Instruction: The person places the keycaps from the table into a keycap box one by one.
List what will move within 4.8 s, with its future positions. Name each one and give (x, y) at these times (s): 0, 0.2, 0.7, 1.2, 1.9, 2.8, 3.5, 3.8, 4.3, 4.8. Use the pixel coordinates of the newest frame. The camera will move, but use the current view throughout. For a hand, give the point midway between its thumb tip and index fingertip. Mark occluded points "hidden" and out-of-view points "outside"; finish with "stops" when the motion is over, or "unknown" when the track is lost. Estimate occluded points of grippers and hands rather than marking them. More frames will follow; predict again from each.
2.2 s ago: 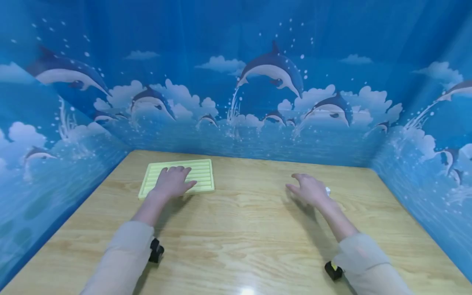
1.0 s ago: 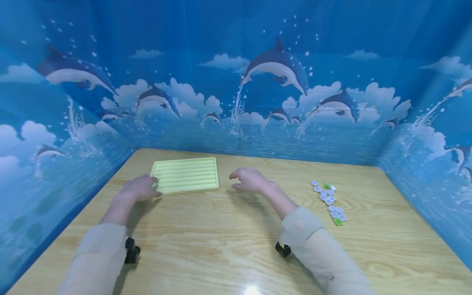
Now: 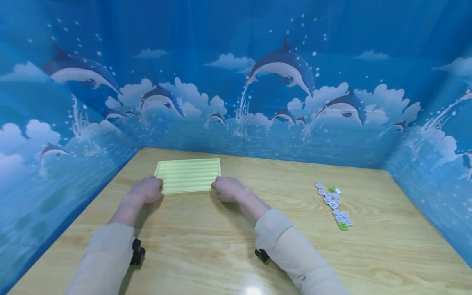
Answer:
light green ridged keycap tray: (188, 176) (191, 177) (196, 179) (203, 179) (213, 179) (231, 181) (247, 185) (252, 187) (259, 190) (264, 193)
left hand: (160, 194) (162, 194) (168, 196) (175, 197) (182, 194) (199, 196) (216, 198) (222, 201) (230, 206) (235, 209)
right hand: (216, 193) (218, 194) (222, 196) (232, 195) (240, 195) (259, 199) (277, 202) (284, 206) (292, 212) (298, 215)

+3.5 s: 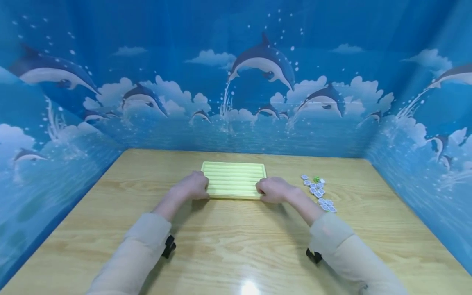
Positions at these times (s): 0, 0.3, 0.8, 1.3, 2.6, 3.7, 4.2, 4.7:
light green ridged keycap tray: (234, 180) (239, 182) (246, 185) (251, 188) (257, 190) stops
left hand: (204, 196) (210, 198) (218, 202) (223, 205) (237, 199) (240, 203) stops
right hand: (264, 196) (270, 199) (278, 204) (284, 207) (292, 210) (303, 177) (305, 183) (302, 180)

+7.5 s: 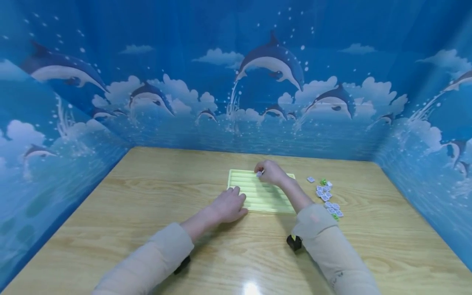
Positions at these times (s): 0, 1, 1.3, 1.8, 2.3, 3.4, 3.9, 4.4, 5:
pale lavender keycap: (260, 174) (246, 172) (241, 175) (236, 173) stops
right hand: (258, 175) (244, 176) (239, 177) (237, 175) (235, 174) (232, 173) (232, 172) (242, 168) (261, 168)

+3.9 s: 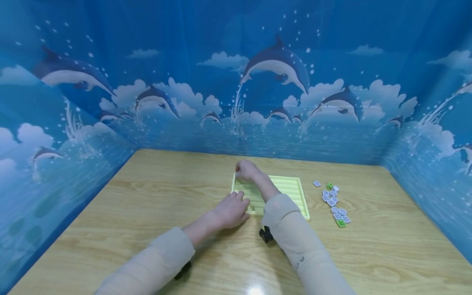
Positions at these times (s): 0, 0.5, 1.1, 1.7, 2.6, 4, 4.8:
pale lavender keycap: (316, 184) (316, 184) (316, 184) hidden hidden hidden (296, 170)
right hand: (236, 175) (247, 171) (265, 171) (294, 173) (314, 182) (309, 177) (296, 168)

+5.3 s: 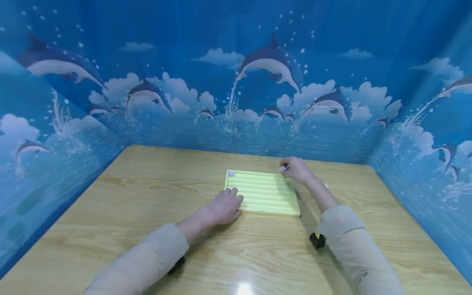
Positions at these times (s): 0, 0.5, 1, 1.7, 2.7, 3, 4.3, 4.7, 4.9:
pale lavender keycap: (282, 169) (273, 169) (263, 170) (255, 171) (242, 170) (238, 171) stops
right hand: (281, 169) (271, 169) (261, 171) (252, 171) (241, 174) stops

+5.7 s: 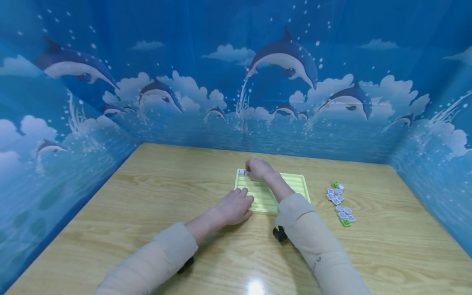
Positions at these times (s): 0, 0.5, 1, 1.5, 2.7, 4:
right hand: (246, 173) (246, 173) (252, 173) (265, 174) (325, 186) (325, 191)

